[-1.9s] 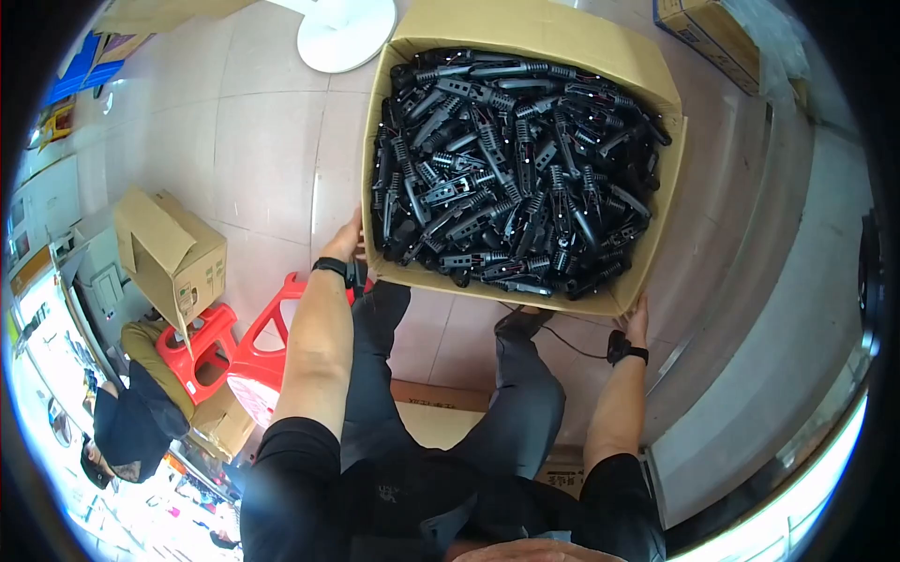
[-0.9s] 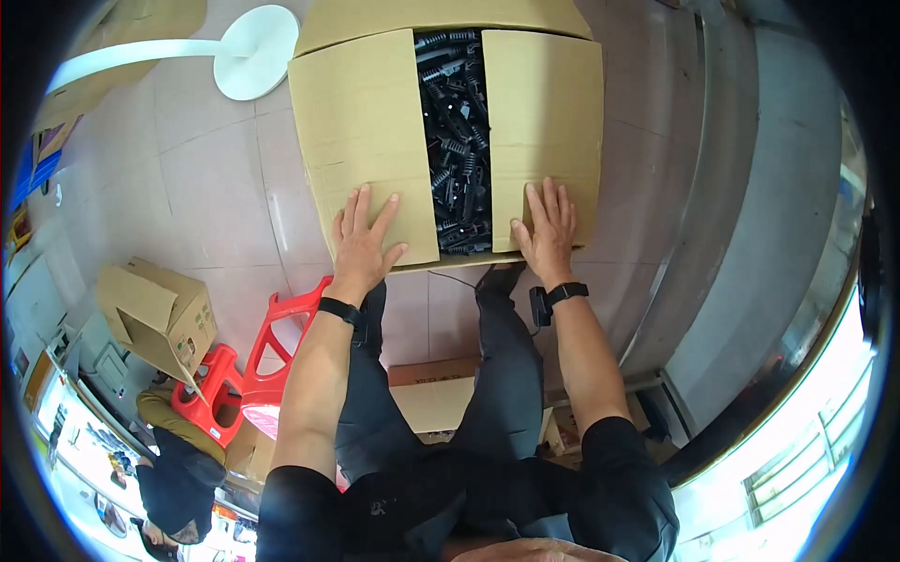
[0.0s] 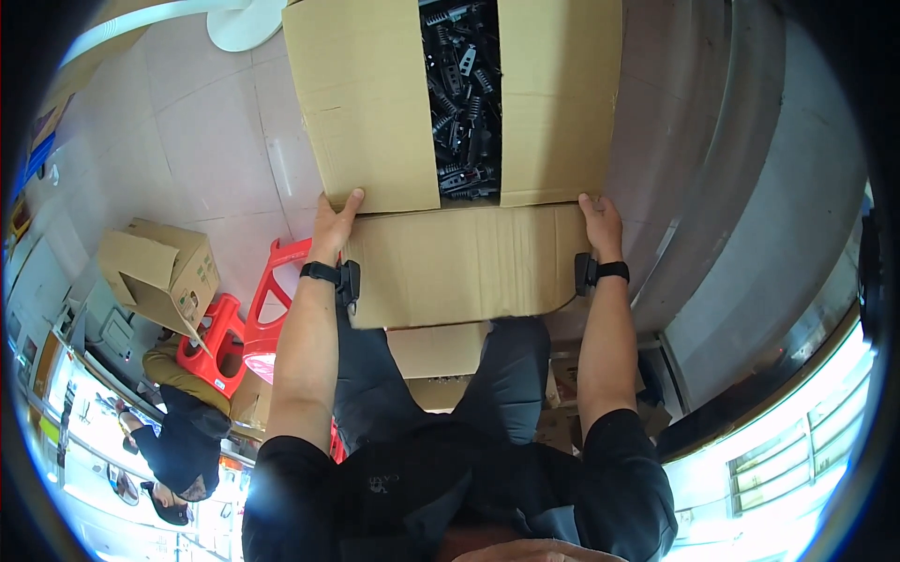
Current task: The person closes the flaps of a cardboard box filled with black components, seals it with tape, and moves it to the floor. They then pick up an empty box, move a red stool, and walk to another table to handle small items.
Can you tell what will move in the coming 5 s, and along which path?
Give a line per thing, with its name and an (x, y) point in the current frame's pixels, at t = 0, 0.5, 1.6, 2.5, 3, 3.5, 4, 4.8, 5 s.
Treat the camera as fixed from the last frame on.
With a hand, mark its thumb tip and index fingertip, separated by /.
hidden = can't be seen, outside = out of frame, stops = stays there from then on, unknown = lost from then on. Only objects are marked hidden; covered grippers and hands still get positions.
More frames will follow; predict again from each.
cardboard box filled with black components: (458, 101) (458, 100) (447, 92) (453, 108) (456, 105) (456, 90) (454, 90) (441, 91) (448, 86)
left hand: (362, 194)/(342, 192) (358, 210)/(346, 201) (444, 184)/(405, 132) (334, 230)/(324, 222) (341, 203)/(336, 202) (326, 194)/(324, 197) (335, 195)/(337, 200) (345, 199)/(335, 200) (351, 199)/(344, 203)
right hand: (584, 198)/(597, 198) (446, 201)/(433, 176) (511, 181)/(513, 143) (619, 209)/(615, 206) (608, 189)/(608, 183) (605, 182)/(607, 180) (433, 101)/(447, 62) (388, 120)/(381, 78) (380, 112)/(377, 68)

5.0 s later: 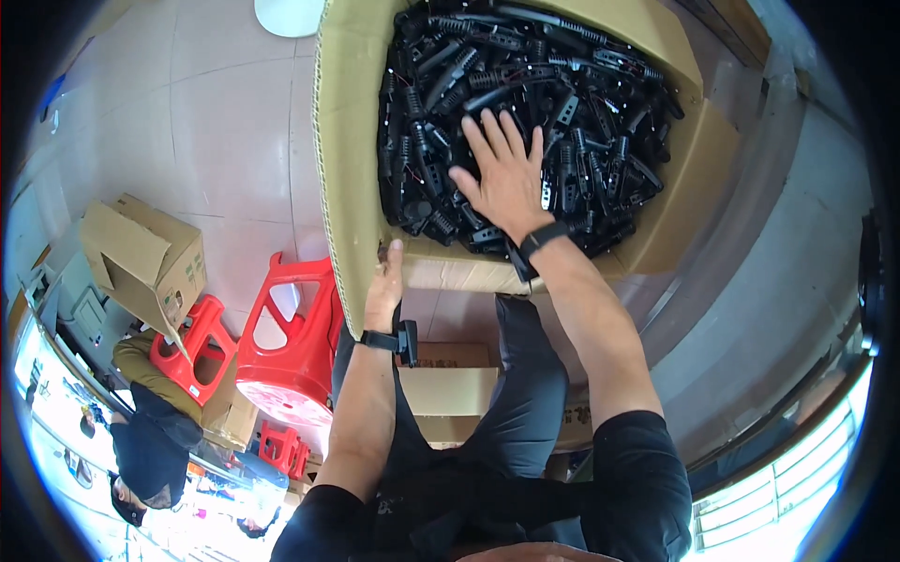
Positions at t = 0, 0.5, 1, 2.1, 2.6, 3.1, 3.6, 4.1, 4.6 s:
cardboard box filled with black components: (520, 140) (520, 139) (523, 141) (546, 160) (536, 158) (539, 141) (551, 139) (543, 142) (517, 143)
left hand: (397, 241)/(382, 239) (411, 248)/(388, 241) (421, 253)/(372, 217) (473, 255)/(483, 207) (455, 255)/(471, 211) (460, 254)/(468, 205) (554, 213)/(574, 170) (572, 205)/(590, 167) (571, 207)/(593, 171)
right hand: (462, 160)/(473, 111) (432, 131)/(431, 80) (476, 124)/(474, 87) (566, 274)/(562, 272) (557, 282)/(546, 280) (679, 308)/(672, 280) (581, 256)/(606, 234) (607, 271)/(618, 262) (562, 282)/(533, 265)

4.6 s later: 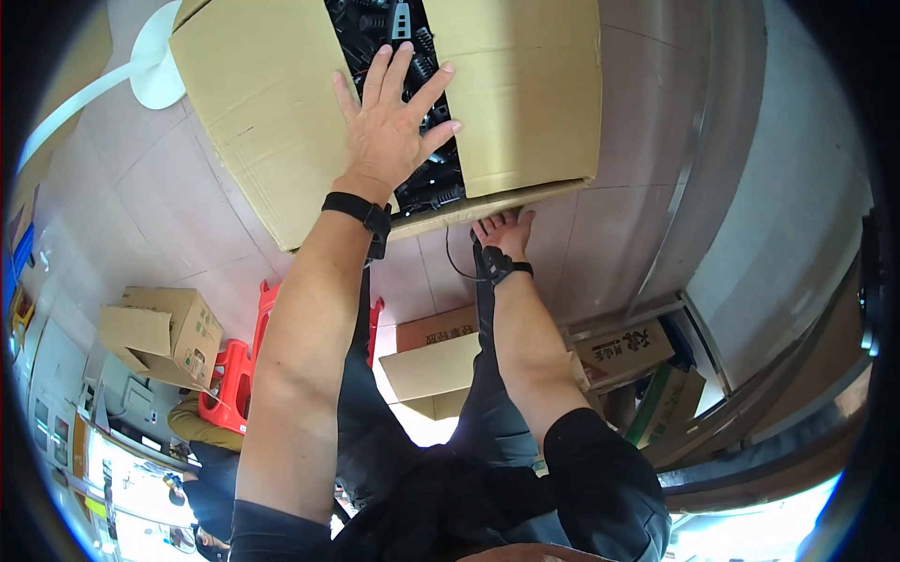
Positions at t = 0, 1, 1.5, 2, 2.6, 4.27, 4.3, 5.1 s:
cardboard box filled with black components: (394, 84) (378, 57) (381, 57) (384, 57) (364, 41) (378, 67) stops
left hand: (454, 125)/(453, 71) (298, 59)/(284, 13) (121, 149)/(115, 129) (105, 256)/(103, 250) (382, 171)/(374, 112) (277, 144)/(233, 121) (278, 144)/(234, 121) (284, 151)/(243, 127)
right hand: (534, 210)/(498, 202) (448, 170)/(472, 116) unknown

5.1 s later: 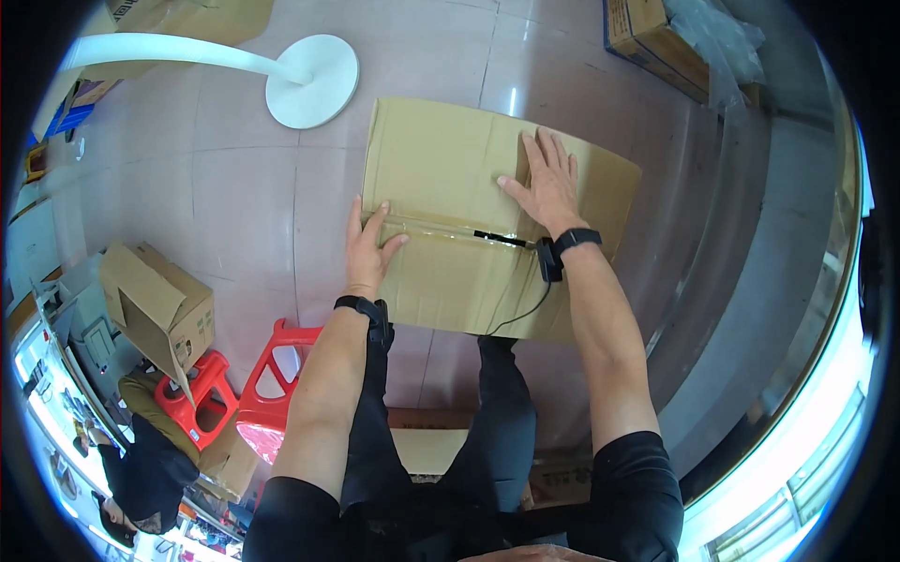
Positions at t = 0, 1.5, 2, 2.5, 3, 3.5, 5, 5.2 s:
left hand: (403, 241)/(384, 207) (332, 371)/(303, 338) (308, 533)/(298, 518) (382, 510)/(383, 502) (360, 514)/(357, 504) (371, 492)/(372, 483) (299, 405)/(311, 405) (286, 378)/(297, 376)
right hand: (506, 185)/(531, 139) (533, 365)/(551, 340) (480, 331)/(483, 306) (420, 393)/(430, 390) (458, 372)/(469, 365) (457, 386)/(480, 364) (611, 167)/(602, 141) (634, 122)/(624, 108)

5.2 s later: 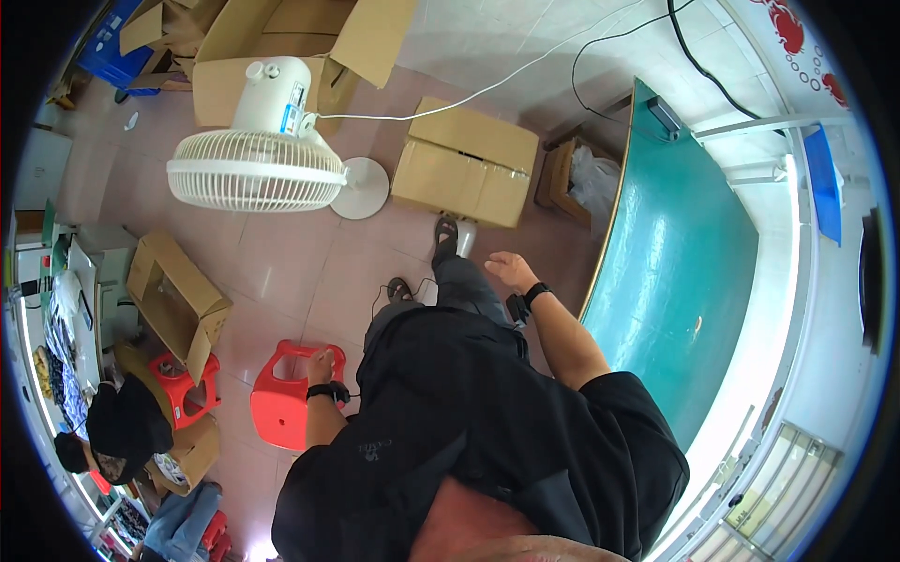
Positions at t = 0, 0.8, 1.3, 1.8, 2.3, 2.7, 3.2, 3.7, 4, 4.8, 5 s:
large empty cardboard box: (302, 39) (302, 39) (302, 39) (302, 39) (302, 39) (302, 39) (302, 39) (302, 39) (302, 39) (277, 15) (259, 4)
left hand: (331, 352)/(332, 355) (335, 317)/(331, 319) (334, 311)/(332, 315) (365, 309)/(356, 316) (388, 341)/(387, 348) (419, 347)/(423, 353) (443, 341)/(443, 346) (390, 381)/(390, 381) (368, 363)/(369, 364) (392, 346)/(392, 349) (379, 347)/(376, 351)
right hand: (487, 265)/(491, 259) (487, 189)/(490, 187) (477, 177)/(481, 176) (467, 140)/(473, 146) (431, 160)/(435, 162) (406, 163)/(408, 164) (414, 152)/(416, 155) (410, 140)/(413, 144) outside/(349, 9) (329, 20)/(326, 25) (317, 9)/(313, 15)

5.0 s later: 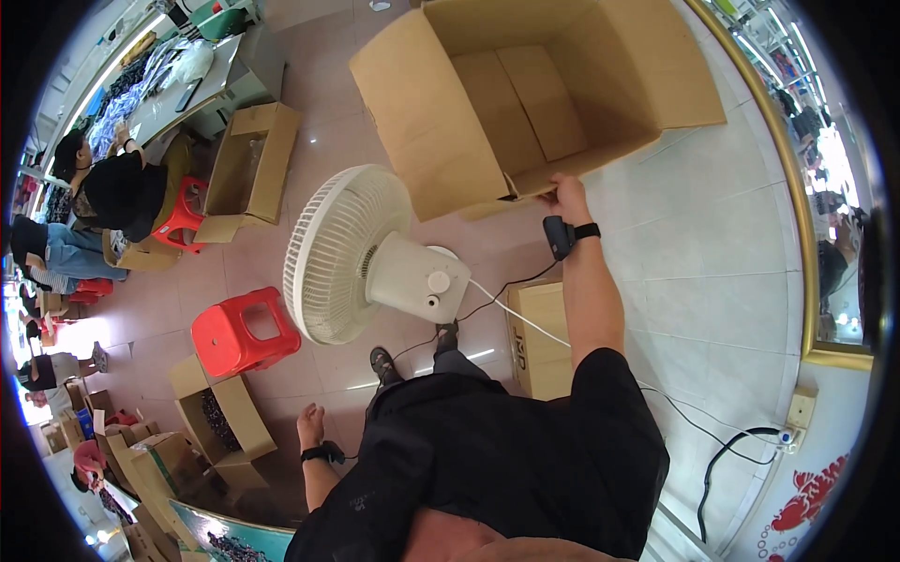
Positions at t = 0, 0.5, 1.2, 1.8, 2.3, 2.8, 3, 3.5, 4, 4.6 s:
large empty cardboard box: (532, 96) (502, 35) outside (82, 406) (149, 482) (149, 466) (168, 451) (180, 414) (184, 396) (200, 406)
left hand: (319, 408)/(315, 404) (305, 410)/(299, 404) (241, 439)/(203, 426) (183, 502)/(158, 476) (249, 500)/(232, 493) (259, 497)/(247, 495) (275, 498)/(264, 492) (273, 498)/(268, 488) (266, 490)/(263, 480) (274, 491)/(262, 482)
right hand: (552, 176)/(545, 176) (547, 117)/(535, 116) (413, 3)/(409, 5) (155, 394)/(138, 371) (212, 454)/(215, 447) (137, 405)/(118, 396) (178, 389)/(161, 372) (250, 430)/(246, 415) (316, 455)/(313, 436) (203, 399)/(191, 375)

